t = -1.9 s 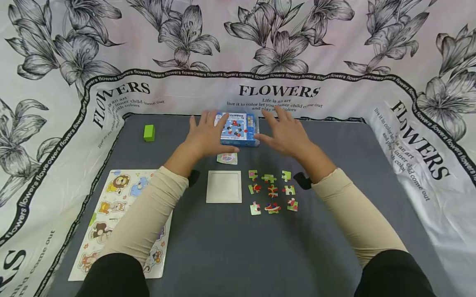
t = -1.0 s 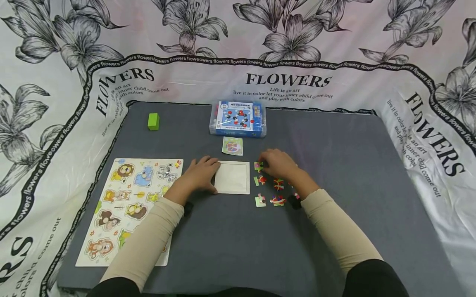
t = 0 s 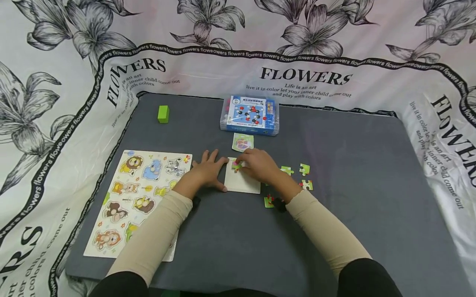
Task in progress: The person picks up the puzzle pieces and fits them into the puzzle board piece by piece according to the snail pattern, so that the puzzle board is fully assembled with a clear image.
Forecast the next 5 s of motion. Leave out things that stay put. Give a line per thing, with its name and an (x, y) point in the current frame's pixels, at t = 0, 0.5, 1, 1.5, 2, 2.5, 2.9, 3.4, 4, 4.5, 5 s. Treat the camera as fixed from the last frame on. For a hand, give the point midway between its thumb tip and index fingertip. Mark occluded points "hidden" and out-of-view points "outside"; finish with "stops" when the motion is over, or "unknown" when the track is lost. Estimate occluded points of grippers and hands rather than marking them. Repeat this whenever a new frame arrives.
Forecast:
green edge puzzle piece: (286, 171) (286, 171) (286, 170) (285, 169) (284, 169) (263, 165) (244, 165) stops
right hand: (241, 167) (238, 167) (251, 165) (286, 169) (286, 169) (266, 166) (248, 166) (247, 168) (276, 166) (306, 169) (308, 170)

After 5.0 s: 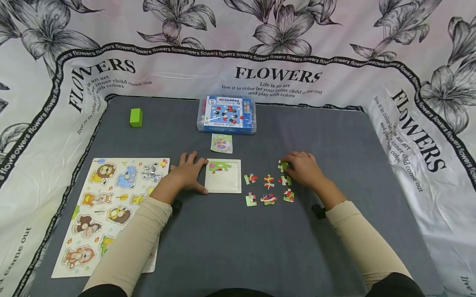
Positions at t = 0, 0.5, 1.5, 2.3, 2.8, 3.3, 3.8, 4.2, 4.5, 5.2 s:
green corner puzzle piece: (283, 166) (265, 163) (233, 166) stops
green and red edge puzzle piece: (250, 178) (250, 178) hidden (250, 179) (251, 178) (224, 177) (213, 175) stops
right hand: (286, 166) (268, 163) (236, 169) (253, 179) (252, 178) (229, 177) (219, 175) (218, 175) (218, 175) (255, 173)

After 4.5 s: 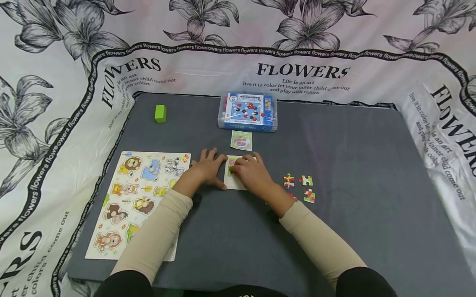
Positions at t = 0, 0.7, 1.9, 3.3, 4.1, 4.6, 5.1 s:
red and orange center puzzle piece: (289, 181) hidden (278, 177) (243, 172) stops
green and white edge puzzle piece with red spot: (306, 180) (306, 180) (306, 180) (306, 180) (306, 180) (305, 180) (267, 174)
right hand: (237, 172) (275, 171) (282, 178) (253, 174) (308, 182) (308, 181) (272, 176)

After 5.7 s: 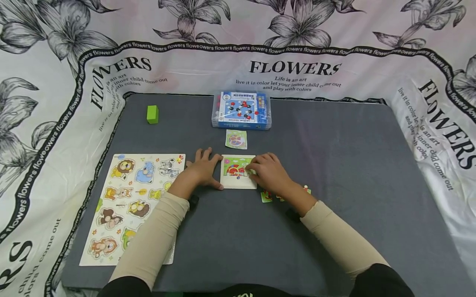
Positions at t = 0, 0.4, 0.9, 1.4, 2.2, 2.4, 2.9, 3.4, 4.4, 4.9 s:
pale green corner puzzle piece: (266, 197) (266, 197) (266, 197) (266, 196) (242, 184) (231, 181) stops
red striped edge puzzle piece: (285, 196) (285, 196) (285, 196) (285, 196) (285, 196) (285, 196) (285, 196) (284, 196) (284, 196) (276, 191)
right hand: (251, 173) (251, 173) (261, 182) (268, 197) (246, 186) (237, 183) (233, 183) (241, 184) (288, 196) (279, 192)

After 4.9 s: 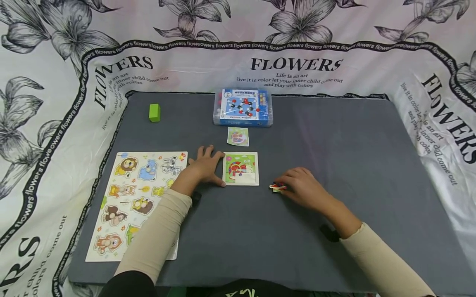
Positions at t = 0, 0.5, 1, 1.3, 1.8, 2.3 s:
red striped edge puzzle piece: (277, 187) (243, 177) stops
right hand: (281, 188) (248, 179) (243, 179) (255, 177) (299, 185) (304, 187)

